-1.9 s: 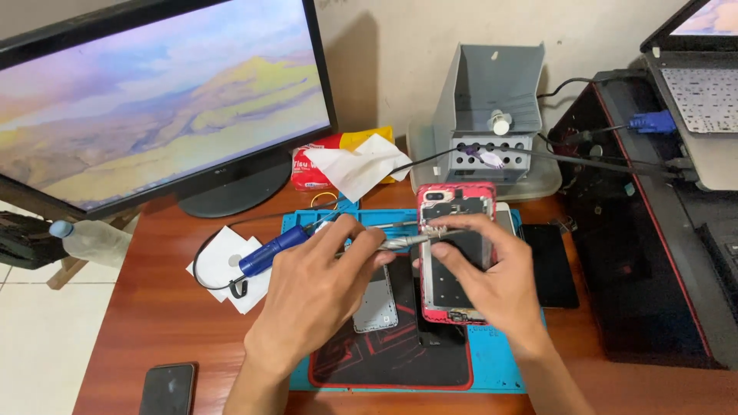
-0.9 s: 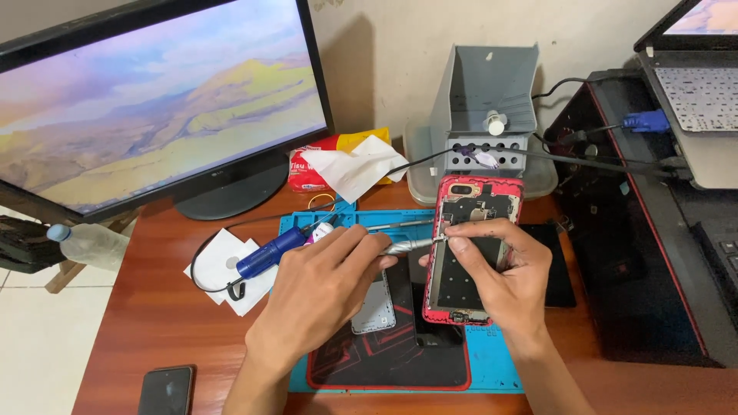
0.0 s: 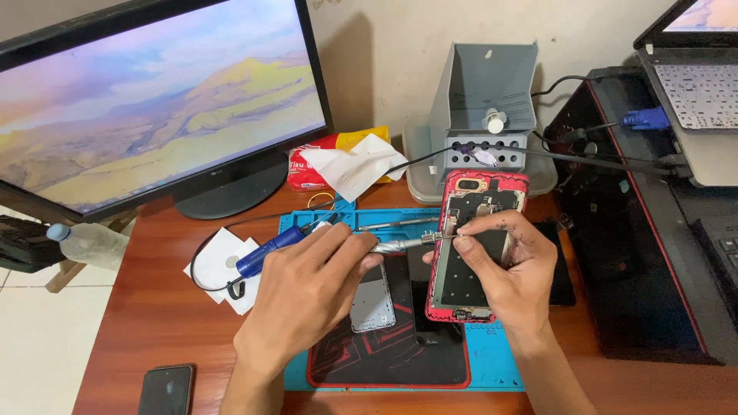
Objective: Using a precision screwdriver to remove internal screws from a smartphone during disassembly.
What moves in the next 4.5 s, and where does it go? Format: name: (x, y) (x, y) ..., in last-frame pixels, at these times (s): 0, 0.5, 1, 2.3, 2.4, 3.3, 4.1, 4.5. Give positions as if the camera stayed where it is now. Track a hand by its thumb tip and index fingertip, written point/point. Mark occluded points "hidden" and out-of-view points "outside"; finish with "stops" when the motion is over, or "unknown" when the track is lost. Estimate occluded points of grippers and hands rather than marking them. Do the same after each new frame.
red opened smartphone frame: (475, 247) (474, 244) (441, 249) (428, 242) (429, 242) (460, 253) stops
left hand: (376, 254)/(365, 249) (375, 253)/(369, 239) (371, 258)/(362, 238) (376, 251)/(359, 247) (391, 267)/(374, 233) (379, 250)/(367, 246) (384, 252)/(370, 244) (387, 254)/(375, 250)
right hand: (459, 235)/(467, 233) (453, 234)/(460, 232) (420, 247)/(427, 224) (417, 248)/(412, 232) (419, 248)/(409, 228) (437, 242)/(436, 235) (448, 236)/(448, 231) (455, 241)/(453, 235)

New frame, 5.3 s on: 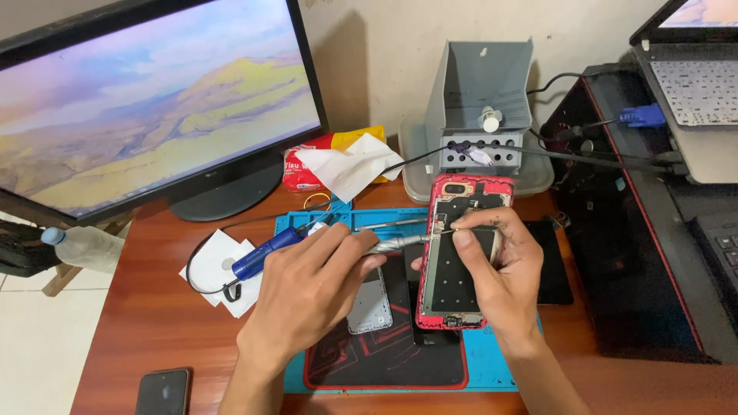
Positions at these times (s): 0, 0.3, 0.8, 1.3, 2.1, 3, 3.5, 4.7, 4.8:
red opened smartphone frame: (465, 251) (463, 254) (465, 252) (462, 251) (436, 244) (429, 238) (434, 234) (429, 229) (427, 230)
silver precision screwdriver: (389, 244) (387, 246) (385, 247) (384, 248) (403, 258) (394, 258) (395, 256) stops
left hand: (380, 256)/(367, 246) (376, 258)/(366, 244) (369, 256)/(361, 250) (369, 254)/(363, 242) (400, 273)/(388, 256) (409, 286)/(381, 247) (394, 268)/(367, 271) (401, 263)/(373, 272) (395, 262)/(379, 259)
right hand: (458, 232)/(461, 230) (453, 234)/(454, 233) (453, 234)/(454, 231) (446, 235)/(444, 232) (434, 242)/(449, 180) (425, 236)/(444, 183) (430, 238)/(452, 183) (428, 235)/(448, 184) (427, 236)/(445, 182)

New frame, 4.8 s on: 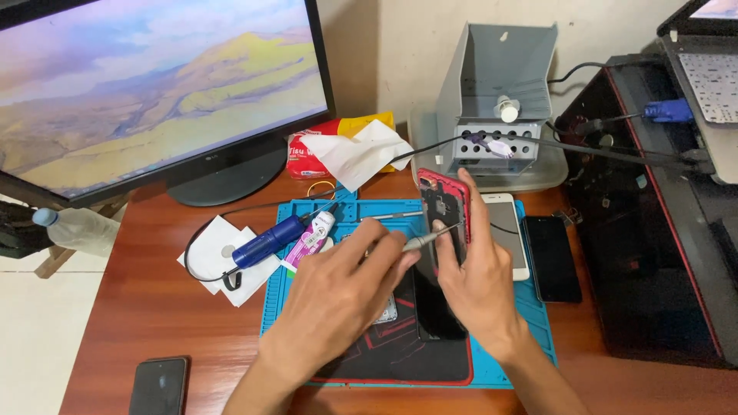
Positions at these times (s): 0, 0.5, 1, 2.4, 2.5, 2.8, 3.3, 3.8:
red opened smartphone frame: (443, 222) (438, 240) (420, 222) (440, 209) (447, 206) stops
silver precision screwdriver: (413, 243) (380, 202) (366, 193) (394, 241) (396, 240) (395, 243) (388, 240) (383, 245)
left hand: (412, 255)/(394, 251) (410, 219)/(394, 227) (392, 198)/(377, 223) (386, 251)/(383, 252) (386, 250)/(381, 253) (392, 256)/(382, 253) (379, 250)/(377, 250) (372, 256)/(370, 250)
right hand: (442, 229)/(464, 173) (443, 230)/(445, 182) (423, 258)/(410, 206) (430, 238)/(437, 224) (434, 234)/(436, 223) (436, 231)/(436, 225) (438, 228)/(439, 221) (439, 231)/(442, 226)

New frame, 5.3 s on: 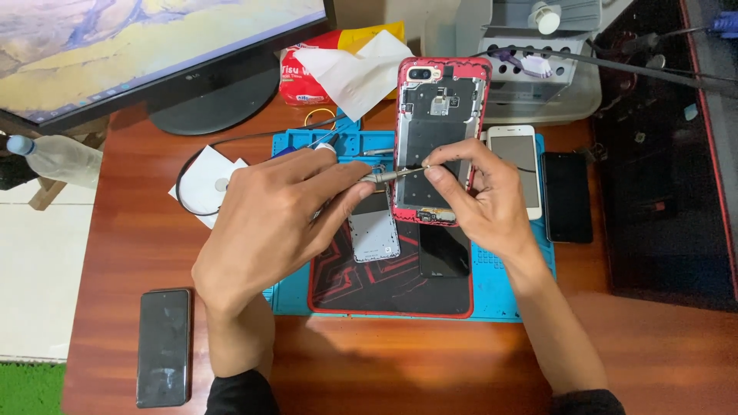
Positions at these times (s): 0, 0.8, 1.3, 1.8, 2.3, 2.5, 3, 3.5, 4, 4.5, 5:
red opened smartphone frame: (439, 141) (438, 123) (438, 125) (439, 124) (442, 120) (445, 118) (449, 115) (450, 114) (450, 114) (454, 112) (471, 120)
silver precision screwdriver: (378, 178) (366, 184) (381, 203) (385, 201) (377, 202) (393, 197) hidden hidden hidden hidden (378, 163)
left hand: (365, 185)/(363, 180) (367, 195)/(352, 190) (383, 217)/(350, 222) (384, 211)/(352, 224) (343, 218)/(391, 190) (392, 205)/(368, 206) (345, 214)/(383, 189) (351, 213)/(391, 191) (349, 217)/(390, 199) (362, 206)/(380, 200) (369, 172)/(366, 162)
right hand: (431, 169)/(430, 164) (437, 159)/(480, 76) (439, 162)/(493, 79) (437, 161)/(494, 78) (437, 157)/(499, 77) (438, 155)/(503, 73) (440, 152)/(511, 74) (441, 152)/(512, 73) (441, 154)/(512, 73) (445, 150)/(519, 72) (459, 153)/(469, 107)

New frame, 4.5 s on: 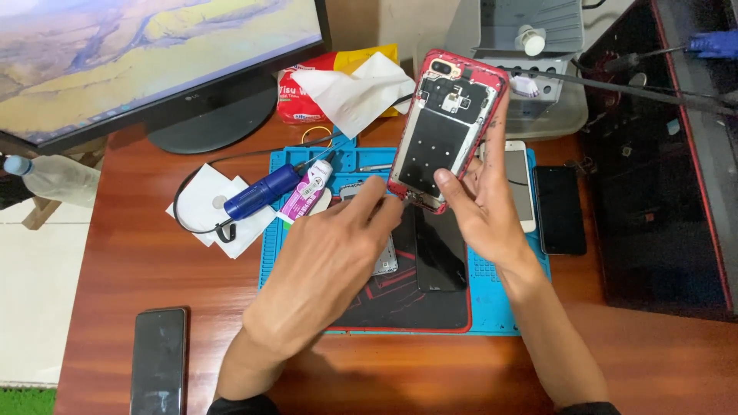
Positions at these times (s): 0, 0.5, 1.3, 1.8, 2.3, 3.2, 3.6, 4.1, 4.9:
red opened smartphone frame: (446, 131) (463, 139) (446, 151) (434, 155) (435, 153) (447, 147) (448, 147) (451, 144) (467, 124)
left hand: (359, 223)/(377, 217) (365, 191)/(362, 181) (370, 196)/(366, 193) (369, 189)/(363, 189) (368, 191)/(363, 191) (360, 190)/(354, 194) (363, 190)/(358, 192) (370, 195)/(351, 195) (375, 205)/(343, 216)
right hand: (438, 167)/(507, 94) (452, 170)/(461, 126) (422, 193)/(428, 186) (424, 182)/(423, 177) (434, 177)/(435, 174) (437, 175)/(443, 174) (436, 175)/(442, 174) (439, 174)/(444, 151) (436, 186)/(469, 109)

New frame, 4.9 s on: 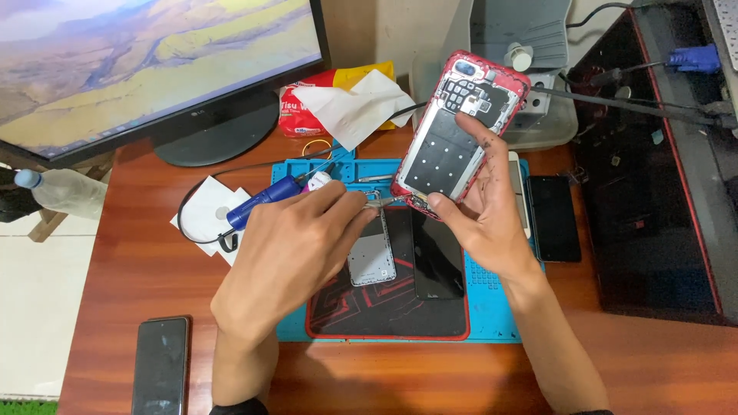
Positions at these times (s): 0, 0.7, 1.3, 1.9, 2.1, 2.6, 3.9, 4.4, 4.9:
red opened smartphone frame: (459, 136) (458, 136) (439, 141) (443, 149) (435, 150) (459, 139) (447, 131) (438, 143) (445, 150)
silver precision screwdriver: (376, 203) (391, 205) (389, 204) (392, 209) (392, 207) (391, 202) (392, 192) (385, 216) (385, 220)
left hand: (372, 213)/(342, 224) (331, 222)/(369, 202) (390, 217)/(382, 199) (400, 215)/(375, 218) (393, 217)/(383, 213) (390, 211)/(374, 204) (402, 196)/(376, 182) (388, 224)/(370, 225) (390, 225)/(379, 217)
right hand: (430, 195)/(460, 122) (430, 192)/(452, 124) (426, 193)/(438, 128) (428, 190)/(504, 102) (432, 194)/(467, 128) (455, 173)/(483, 123) (447, 162)/(464, 122) (439, 175)/(457, 131) (445, 181)/(462, 138)

